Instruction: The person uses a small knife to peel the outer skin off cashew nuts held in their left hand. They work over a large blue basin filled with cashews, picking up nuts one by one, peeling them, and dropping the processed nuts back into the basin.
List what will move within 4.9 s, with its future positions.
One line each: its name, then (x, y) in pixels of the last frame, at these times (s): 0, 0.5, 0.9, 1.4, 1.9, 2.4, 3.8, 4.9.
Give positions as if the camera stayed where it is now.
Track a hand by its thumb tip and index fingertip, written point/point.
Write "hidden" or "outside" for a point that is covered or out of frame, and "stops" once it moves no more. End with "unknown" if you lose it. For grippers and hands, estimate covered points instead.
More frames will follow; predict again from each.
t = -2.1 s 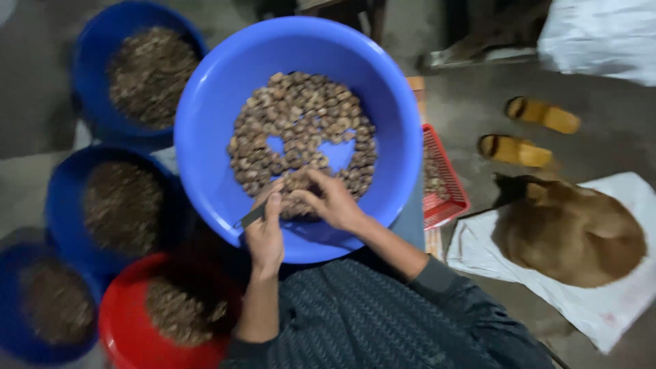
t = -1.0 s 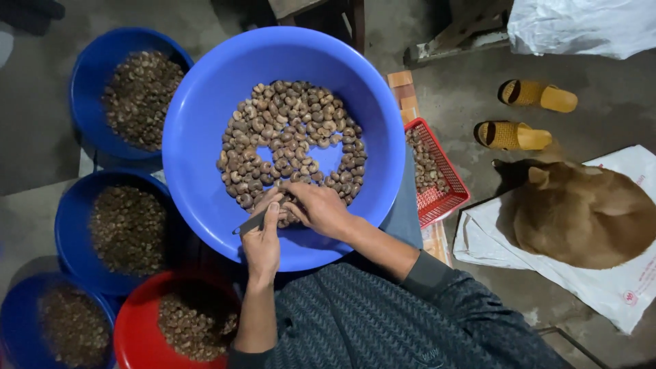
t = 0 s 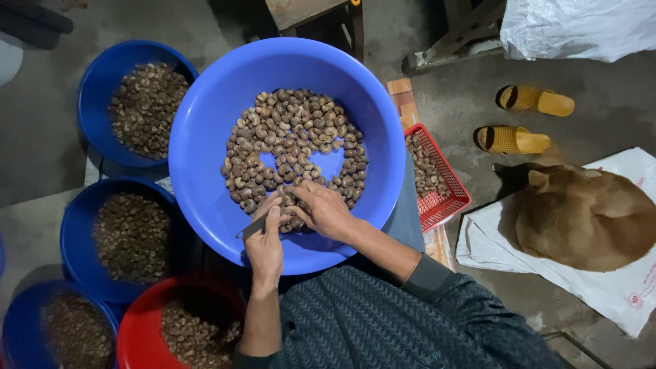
left hand: (274, 209)/(280, 198) (271, 210)/(279, 197) (272, 211)/(278, 198) (268, 210)/(274, 197) (269, 213)/(276, 201) (270, 212)/(276, 199) (253, 210)/(259, 195) (264, 209)/(265, 195)
right hand: (292, 205)/(288, 188) (292, 207)/(290, 192) (291, 207)/(285, 193) (290, 206)/(291, 191) (288, 208)/(292, 191) (287, 210)/(292, 194) (317, 210)/(303, 194) (284, 199)/(274, 180)

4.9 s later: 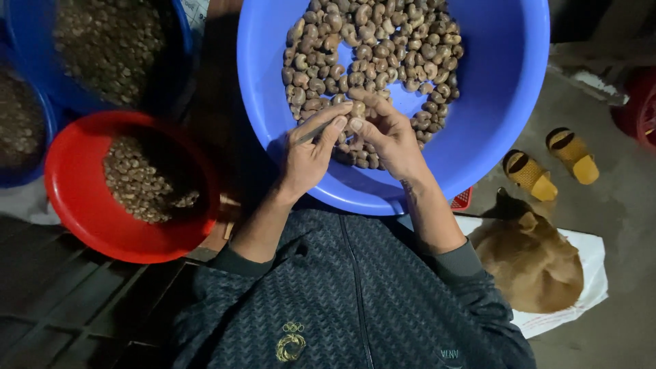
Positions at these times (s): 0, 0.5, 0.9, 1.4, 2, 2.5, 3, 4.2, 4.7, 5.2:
small dark peeling knife: (315, 130) (311, 136) (300, 132) (296, 133) stops
cashew nut: (357, 110) (354, 114) (349, 113) (350, 116) (345, 117) (345, 119) (347, 118) (449, 122) hidden hidden
left hand: (339, 120)/(350, 105) (339, 128)/(350, 116) (333, 123)/(345, 112) (323, 122)/(335, 111) (324, 123)/(334, 113) (325, 123)/(336, 115) (319, 121)/(329, 112) (323, 122)/(335, 113) (326, 122)/(339, 114) (316, 116)/(326, 101)
right hand: (354, 120)/(353, 91) (349, 132)/(354, 97) (348, 132)/(350, 100) (358, 126)/(352, 102) (347, 128)/(351, 99) (346, 128)/(348, 108) (350, 126)/(350, 102) (443, 125)/(453, 115) (515, 168)/(527, 165) (336, 138)/(337, 118)

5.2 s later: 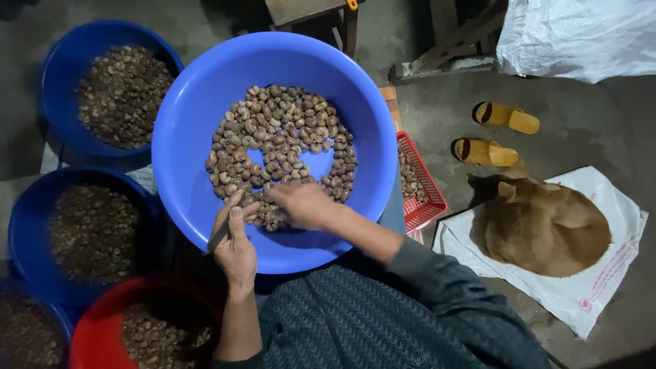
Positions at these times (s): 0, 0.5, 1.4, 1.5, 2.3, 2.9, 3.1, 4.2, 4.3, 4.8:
cashew nut: hidden hidden hidden hidden (263, 193) (263, 197) (260, 200) (254, 209) (254, 209) (256, 203)
left hand: (234, 211)/(240, 195) (237, 208)/(244, 193) (234, 205)/(242, 189) (234, 207)/(241, 191) (248, 210)/(254, 198) (247, 213)/(253, 201) (242, 214)/(245, 200) stops
right hand: (278, 212)/(271, 197) (276, 218)/(275, 216) (274, 207)/(269, 193) (273, 197)/(269, 188) (272, 200)/(264, 192) (266, 207)/(257, 192) (264, 211)/(258, 194) (258, 216)/(262, 194) (257, 215)/(262, 195) (260, 207)/(265, 201)

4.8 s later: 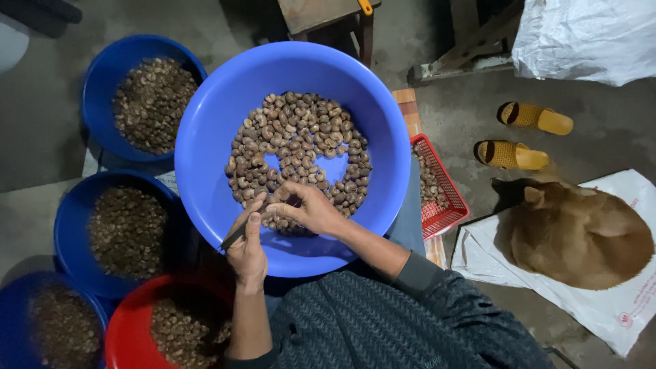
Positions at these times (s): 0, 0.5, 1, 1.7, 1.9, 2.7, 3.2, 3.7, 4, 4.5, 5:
cashew nut: hidden hidden hidden hidden hidden hidden hidden hidden hidden (276, 179) (270, 193)
left hand: (254, 215)/(257, 202) (260, 213)/(264, 202) (252, 213)/(259, 200) (260, 212)/(265, 199) (259, 211)/(265, 200) (249, 207)/(260, 197) (246, 210)/(255, 196) (253, 209)/(264, 196) (254, 205)/(267, 192) (255, 206)/(260, 192) (256, 208)/(260, 195)
right hand: (272, 207)/(277, 201) (271, 209)/(272, 192) (277, 202)/(273, 186) (278, 205)/(277, 191) (278, 207)/(279, 193) (432, 162)/(440, 159) (386, 133)/(383, 125) (294, 176)/(285, 169) (293, 179)/(289, 166) (283, 187)/(275, 176) (276, 200)/(274, 188)

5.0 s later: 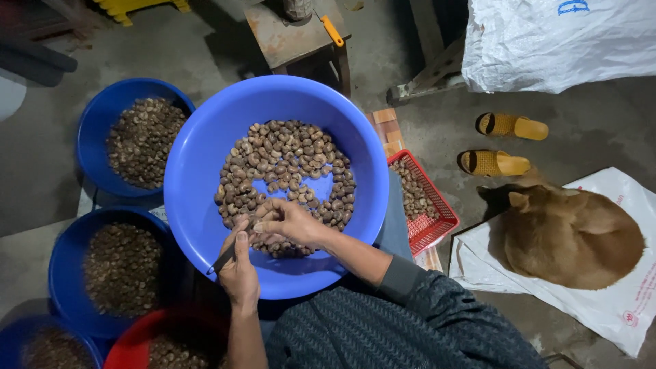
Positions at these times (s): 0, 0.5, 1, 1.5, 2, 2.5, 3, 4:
right hand: (261, 228)/(259, 216) (259, 228)/(254, 216) (260, 229)/(256, 214) (264, 227)/(262, 212) (265, 231)/(265, 217) (267, 221)/(263, 215) (264, 229)/(264, 216) (401, 147)/(404, 139)

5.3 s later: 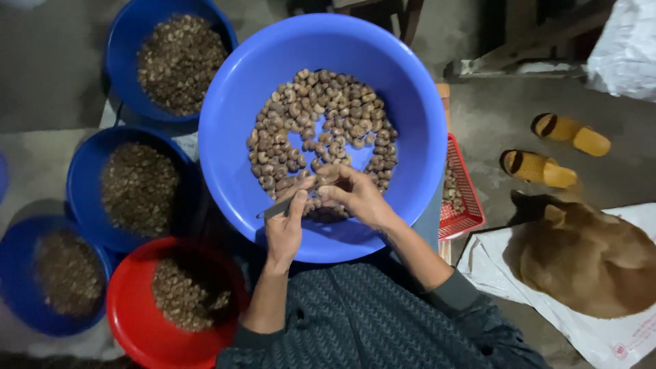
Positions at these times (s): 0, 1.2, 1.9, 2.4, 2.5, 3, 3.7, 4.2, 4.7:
small dark peeling knife: (280, 207) (279, 209) (281, 208) (278, 202) (278, 202) (281, 201) (281, 202) (263, 208) (270, 206)
cashew nut: (317, 184) (319, 187) (321, 184) (466, 158) (470, 163) hidden hidden hidden hidden
left hand: (302, 195)/(311, 183) (303, 195)/(313, 184) (304, 193)/(314, 182) (299, 190)/(307, 177) (298, 189)/(308, 178) (299, 188)/(310, 178) (299, 190)/(309, 178) (277, 190)/(285, 176) (286, 192)/(293, 179)
right hand: (319, 192)/(319, 175) (315, 196)/(324, 176) (322, 190)/(316, 185) (480, 150)/(472, 147) (481, 153)/(474, 157) (492, 139)/(497, 128) (329, 143)/(326, 138) (316, 172)/(314, 173) (315, 183)/(313, 177)

